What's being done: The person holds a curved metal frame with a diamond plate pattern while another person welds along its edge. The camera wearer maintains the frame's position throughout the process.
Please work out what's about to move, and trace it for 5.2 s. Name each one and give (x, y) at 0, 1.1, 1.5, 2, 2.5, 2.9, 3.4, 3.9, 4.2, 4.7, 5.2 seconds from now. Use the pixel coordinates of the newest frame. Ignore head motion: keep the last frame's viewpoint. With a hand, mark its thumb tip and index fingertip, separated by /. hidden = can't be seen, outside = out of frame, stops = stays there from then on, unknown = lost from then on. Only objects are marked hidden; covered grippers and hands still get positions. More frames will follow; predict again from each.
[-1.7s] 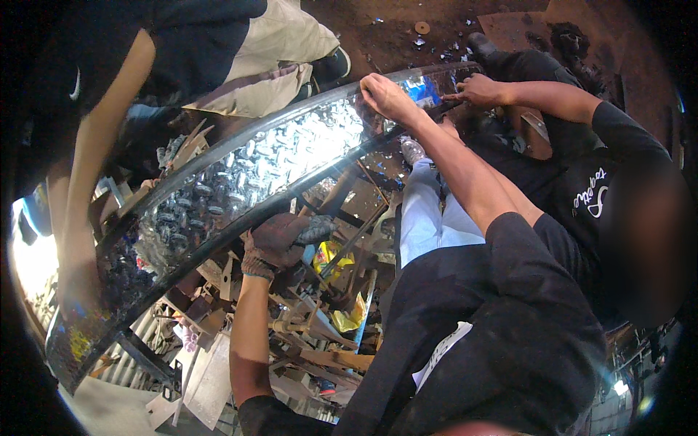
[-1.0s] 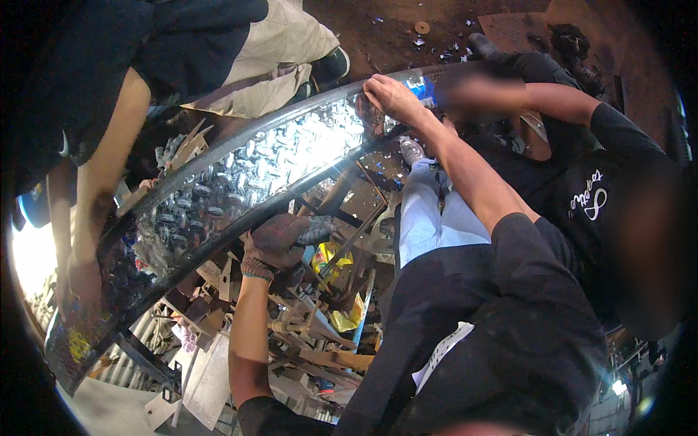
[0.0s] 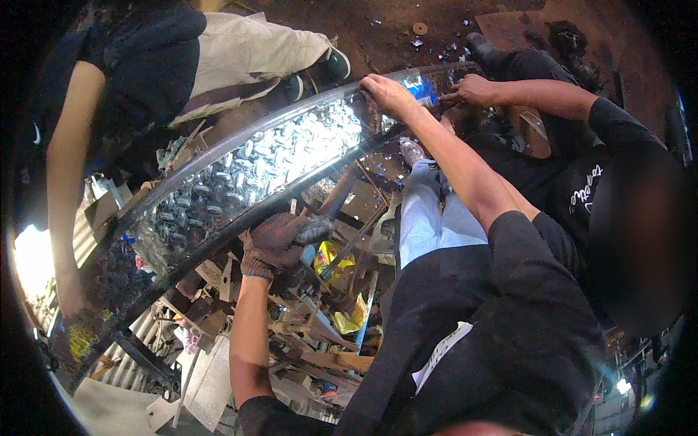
right hand: (365, 96)/(364, 87) (373, 92)/(375, 88) (370, 96)/(372, 90) (372, 92)/(372, 86) (404, 105)/(403, 113) (394, 109)/(393, 111) (352, 101)/(352, 93) (357, 89)/(359, 84) (361, 95)/(360, 87) (359, 101)/(354, 91) (354, 102)/(355, 92)

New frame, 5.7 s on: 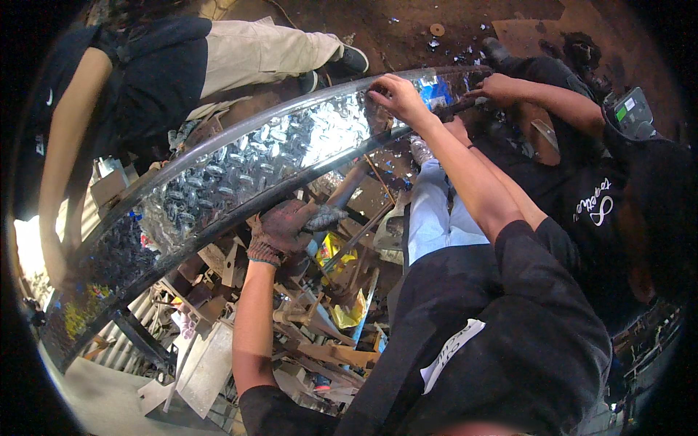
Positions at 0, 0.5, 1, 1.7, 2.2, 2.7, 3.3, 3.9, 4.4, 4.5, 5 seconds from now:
left hand: (305, 232)/(314, 209) (306, 233)/(314, 210) (313, 236)/(315, 208) (306, 232)/(315, 210) (306, 231)/(314, 211) (311, 234)/(315, 210) (321, 236)/(317, 209) stops

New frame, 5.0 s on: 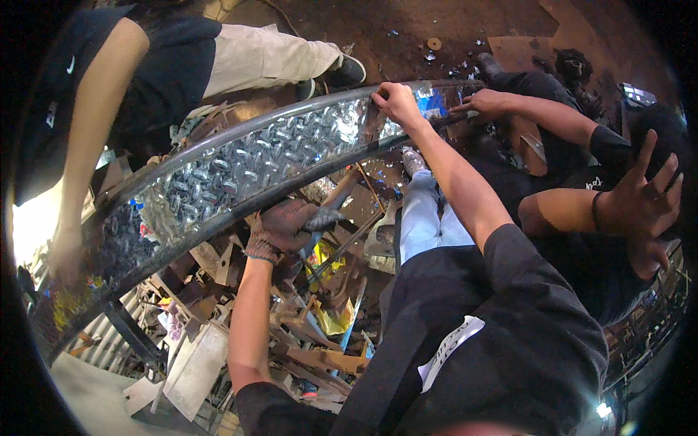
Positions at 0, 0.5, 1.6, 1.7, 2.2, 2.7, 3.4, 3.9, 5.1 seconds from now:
curved metal frame with diamond plate: (266, 156) (266, 155) (242, 166) (238, 167) (227, 160) (222, 149) (208, 146) (206, 144) (213, 144)
left hand: (315, 239)/(314, 210) (312, 239)/(314, 210) (312, 226)/(317, 205) (312, 225)/(315, 205) (306, 221)/(309, 204) (310, 202)/(315, 192) (310, 207)/(311, 191) (309, 207)/(312, 193) (309, 197)/(310, 182)
right hand: (372, 95)/(377, 95) (374, 95)/(380, 94) (378, 127)/(376, 103) (371, 139)/(368, 113) (357, 171)/(343, 145) (335, 138)/(337, 131) (336, 133)/(340, 127) (333, 132)/(340, 126) (335, 139)/(341, 132)

